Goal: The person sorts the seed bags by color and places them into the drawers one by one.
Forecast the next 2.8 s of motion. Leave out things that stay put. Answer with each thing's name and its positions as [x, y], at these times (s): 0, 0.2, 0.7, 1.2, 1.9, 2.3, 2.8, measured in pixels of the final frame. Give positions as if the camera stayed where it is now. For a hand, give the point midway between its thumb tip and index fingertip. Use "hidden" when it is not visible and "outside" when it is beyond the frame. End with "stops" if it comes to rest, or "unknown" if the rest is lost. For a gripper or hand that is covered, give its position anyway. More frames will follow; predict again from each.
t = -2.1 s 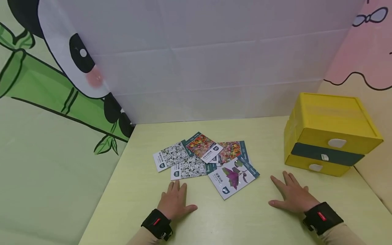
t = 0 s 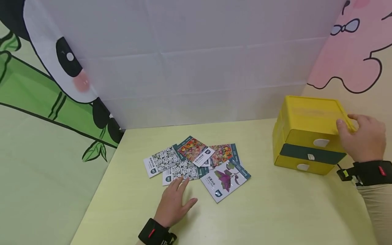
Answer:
yellow and green drawer cabinet: [312, 132] [312, 132] [309, 132] [291, 127] [275, 125] [267, 122] [262, 114]
yellow drawer with white handle: [321, 141] [321, 141] [316, 140] [295, 133] [277, 130] [269, 127] [264, 118]
left hand: [187, 188] [185, 188] [184, 184] [195, 164] [230, 136] [247, 127] [248, 118]
right hand: [338, 119] [342, 121] [331, 121] [308, 114] [287, 110] [278, 108] [269, 100]

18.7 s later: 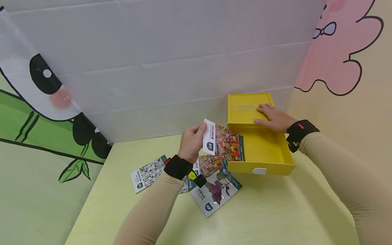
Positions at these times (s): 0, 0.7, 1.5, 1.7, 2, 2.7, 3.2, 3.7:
multicolored flower seed packet: [223, 142] [232, 146] [243, 148] [245, 149] [249, 149] [251, 150] [256, 152] [256, 152]
left hand: [202, 125] [207, 131] [216, 138] [219, 140] [221, 141] [223, 143] [223, 143] [220, 143]

